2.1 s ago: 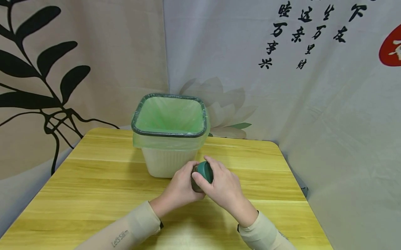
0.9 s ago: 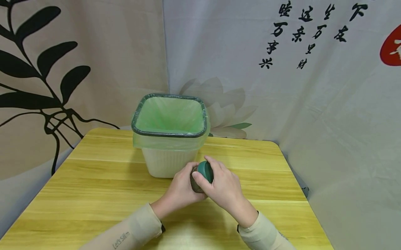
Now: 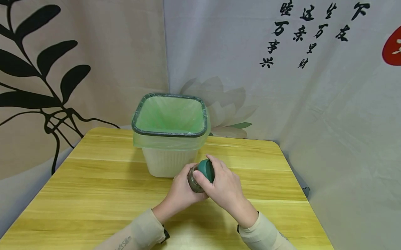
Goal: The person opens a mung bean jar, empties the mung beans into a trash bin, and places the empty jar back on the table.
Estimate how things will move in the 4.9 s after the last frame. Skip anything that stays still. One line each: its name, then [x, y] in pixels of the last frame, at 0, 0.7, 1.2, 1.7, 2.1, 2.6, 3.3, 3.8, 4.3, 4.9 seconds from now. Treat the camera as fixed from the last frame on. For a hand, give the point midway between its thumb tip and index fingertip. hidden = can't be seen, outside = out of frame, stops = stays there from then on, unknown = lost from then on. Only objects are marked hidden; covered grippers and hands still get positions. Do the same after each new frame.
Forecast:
dark green jar lid: [207, 171] [209, 169] [211, 169] [217, 169] [218, 169] [217, 168] [230, 171] [236, 172] [240, 171] [244, 170]
left hand: [201, 178] [200, 179] [199, 180] [198, 180] [197, 180] [196, 180] [194, 180] [193, 180] stops
right hand: [197, 163] [200, 161] [202, 161] [208, 161] [208, 161] [207, 162] [221, 167] [226, 167] [232, 166] [237, 164]

